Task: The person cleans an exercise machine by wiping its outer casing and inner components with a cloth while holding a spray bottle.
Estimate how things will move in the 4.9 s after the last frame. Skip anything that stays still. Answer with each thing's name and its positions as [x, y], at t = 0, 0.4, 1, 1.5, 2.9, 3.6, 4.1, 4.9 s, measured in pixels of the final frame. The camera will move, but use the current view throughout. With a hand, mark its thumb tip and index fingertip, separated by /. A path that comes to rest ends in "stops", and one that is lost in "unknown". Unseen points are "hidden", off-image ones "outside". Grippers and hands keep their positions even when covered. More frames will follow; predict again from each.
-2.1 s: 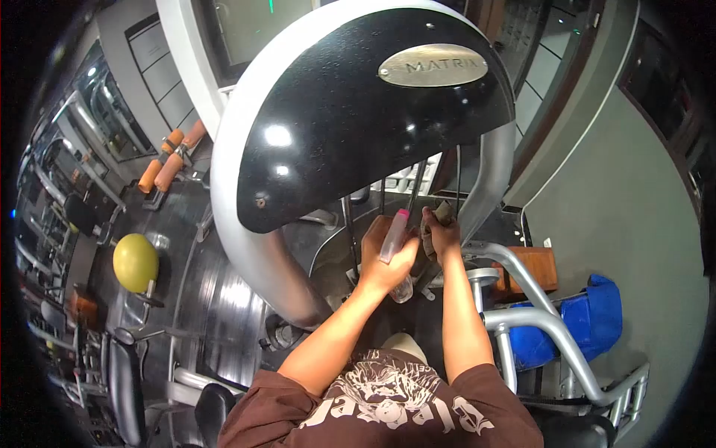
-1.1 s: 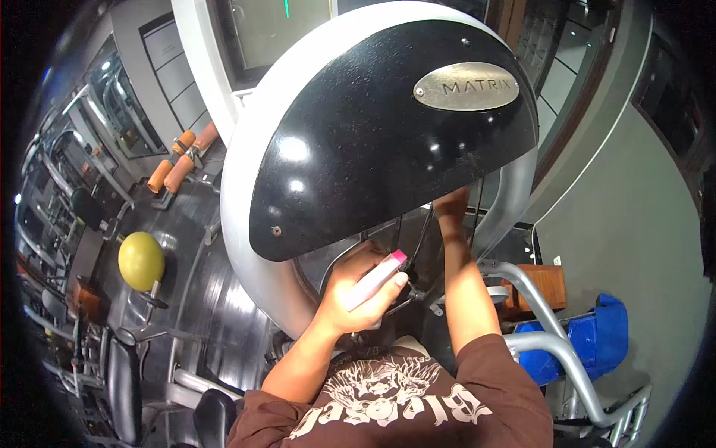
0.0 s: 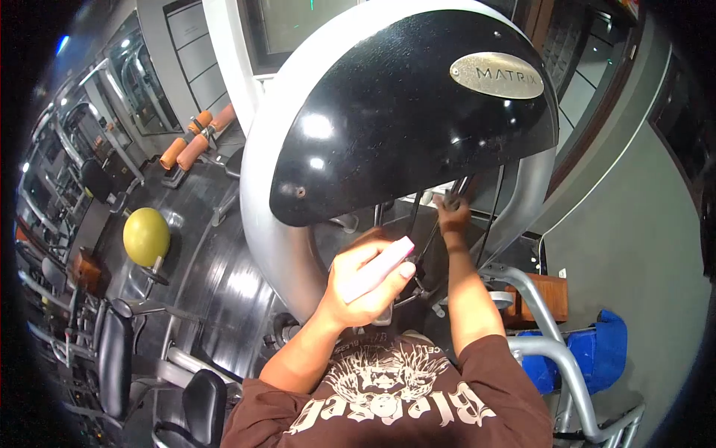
clear spray bottle with pink nozzle: [378, 271] [372, 277] [367, 280] [365, 279] [377, 287] [370, 290] [377, 284] [396, 277]
olive green cloth: [452, 202] [464, 184] hidden hidden hidden hidden hidden hidden
left hand: [409, 268]/[407, 245] [404, 274]/[397, 261] [399, 276]/[393, 265] [396, 277]/[388, 269] [404, 282]/[396, 278] [396, 290]/[392, 276] [399, 286]/[394, 270] [417, 278]/[412, 269]
right hand: [434, 196]/[447, 199] [442, 176]/[455, 176] [454, 153]/[469, 147] [450, 158]/[465, 158] [462, 153]/[473, 142] [460, 161]/[471, 154] [436, 204]/[446, 204] [444, 186]/[455, 176]

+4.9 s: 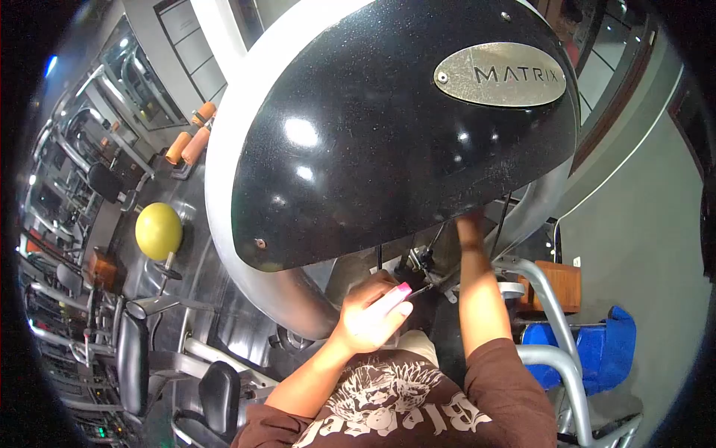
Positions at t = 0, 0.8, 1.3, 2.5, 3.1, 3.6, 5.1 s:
clear spray bottle with pink nozzle: [386, 304] [379, 303] [372, 309] [365, 306] [362, 305] [363, 314] [357, 326]
left hand: [408, 305]/[404, 294] [405, 306]/[399, 292] [397, 314]/[392, 295] [386, 309]/[381, 298] [383, 309]/[381, 295] [386, 318]/[387, 298] [386, 325]/[384, 310]
right hand: [452, 181]/[464, 170] [448, 190]/[458, 185] [460, 160]/[474, 148] [443, 205]/[454, 198] [449, 198]/[461, 190] [463, 159]/[476, 150] [441, 191]/[453, 192]

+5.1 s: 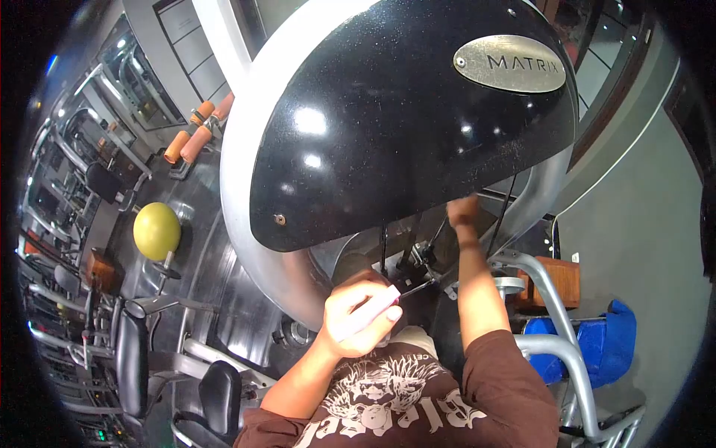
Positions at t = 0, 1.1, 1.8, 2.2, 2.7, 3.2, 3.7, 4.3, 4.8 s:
clear spray bottle with pink nozzle: [369, 311] [385, 377] [373, 373] [383, 351] [381, 340] [370, 339] [370, 336] [386, 347] [468, 331]
olive green cloth: hidden [464, 185] hidden hidden hidden hidden hidden [457, 221] [629, 141]
left hand: [399, 310]/[396, 294] [446, 351]/[423, 344] [418, 357]/[396, 344] [419, 336]/[406, 329] [413, 331]/[403, 325] [404, 327]/[394, 321] [404, 324]/[395, 311] [428, 334]/[414, 324] [526, 329]/[515, 289]
right hand: [443, 184]/[455, 184] [447, 182]/[462, 180] [454, 168]/[468, 166] [454, 162]/[468, 156] [452, 162]/[468, 159] [461, 147]/[473, 138] [453, 164]/[471, 158] [444, 220]/[449, 217] [626, 126]/[627, 124]

